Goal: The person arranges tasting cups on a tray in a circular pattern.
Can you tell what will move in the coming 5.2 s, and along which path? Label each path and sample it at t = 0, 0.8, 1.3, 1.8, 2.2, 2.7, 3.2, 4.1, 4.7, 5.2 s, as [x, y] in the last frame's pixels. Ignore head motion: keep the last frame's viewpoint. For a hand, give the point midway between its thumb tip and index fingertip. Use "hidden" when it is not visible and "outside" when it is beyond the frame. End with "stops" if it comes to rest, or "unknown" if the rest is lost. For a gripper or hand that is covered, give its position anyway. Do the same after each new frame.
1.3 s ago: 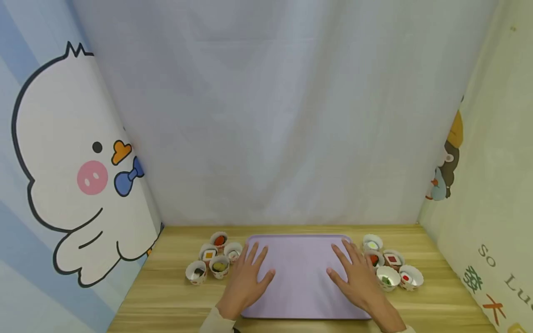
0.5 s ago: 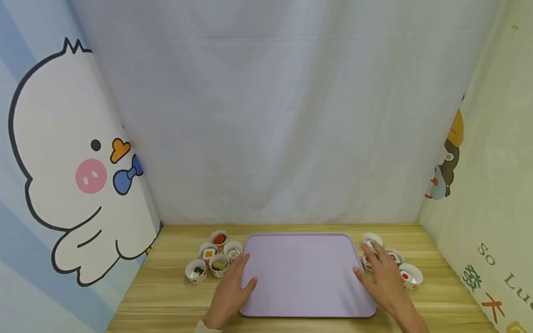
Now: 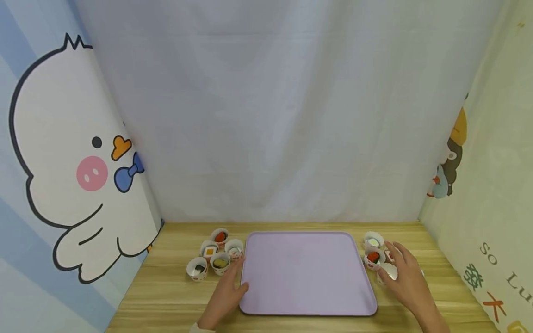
white cup with red-dot sushi piece: [411, 275] [411, 275] [411, 275] [411, 275] [411, 275] [412, 275] [414, 276] [411, 255] [377, 244] [343, 244]
right hand: [371, 251] [402, 253] [410, 254] [403, 259] [399, 262] [397, 266] [400, 266] [398, 247] [366, 238] [334, 239]

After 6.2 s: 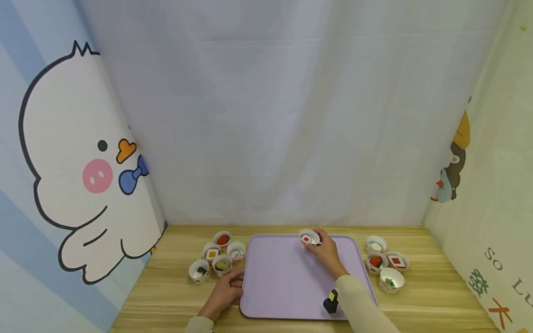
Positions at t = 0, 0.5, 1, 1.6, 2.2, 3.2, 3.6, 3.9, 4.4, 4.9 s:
right hand: [303, 235] [298, 234] [299, 236] [310, 224] [333, 224] [374, 242] [384, 256] [387, 264] [387, 269] [382, 272]

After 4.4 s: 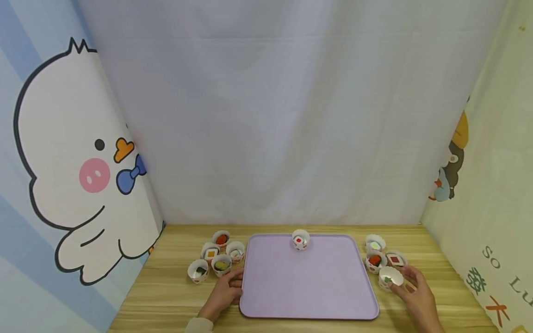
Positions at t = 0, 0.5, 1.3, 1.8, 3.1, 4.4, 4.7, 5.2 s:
white cup with green garnish: [391, 278] [390, 278] [390, 279] [398, 281] [362, 252] [323, 245] [320, 245] [318, 246]
right hand: [386, 267] [381, 271] [377, 271] [384, 271] [351, 246] [317, 240] [314, 240] [312, 242]

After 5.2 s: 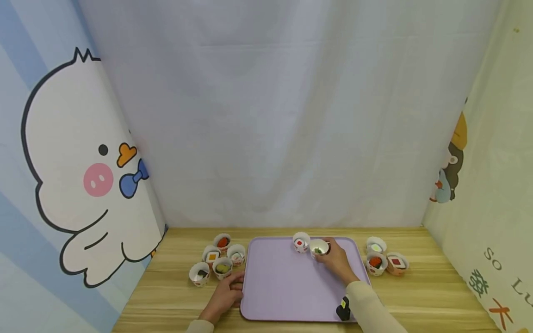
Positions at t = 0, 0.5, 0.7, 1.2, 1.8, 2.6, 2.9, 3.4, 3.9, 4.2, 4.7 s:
right hand: [313, 244] [314, 240] [316, 238] [319, 234] [342, 230] [375, 229] [385, 232] [393, 241] [390, 252] [388, 254] [384, 255]

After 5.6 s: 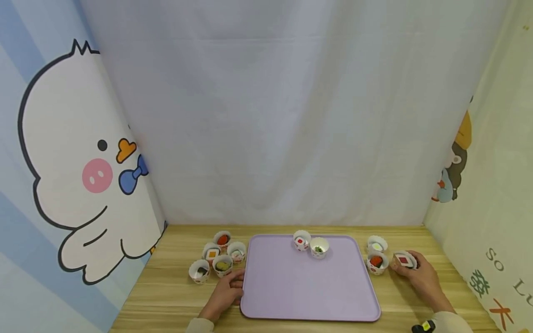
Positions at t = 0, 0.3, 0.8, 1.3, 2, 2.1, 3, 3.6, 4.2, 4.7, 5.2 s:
cup with red-centered square sushi: [404, 263] [412, 259] [417, 249] [401, 242] [363, 252] [359, 254] [335, 259] [332, 261] stops
right hand: [389, 253] [398, 249] [401, 240] [384, 234] [351, 243] [347, 245] [326, 251] [324, 253] [323, 252] [327, 248] [338, 240]

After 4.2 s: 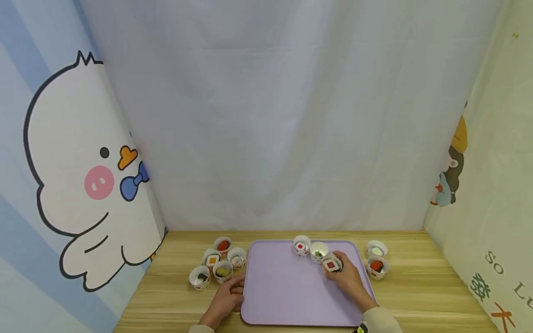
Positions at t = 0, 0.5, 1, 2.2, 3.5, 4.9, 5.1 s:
white cup with orange-red roe sushi: [377, 268] [377, 268] [377, 268] [377, 268] [377, 268] [402, 257] [402, 256]
right hand: [323, 257] [327, 252] [338, 244] [378, 246] [367, 258] [387, 247] [389, 247]

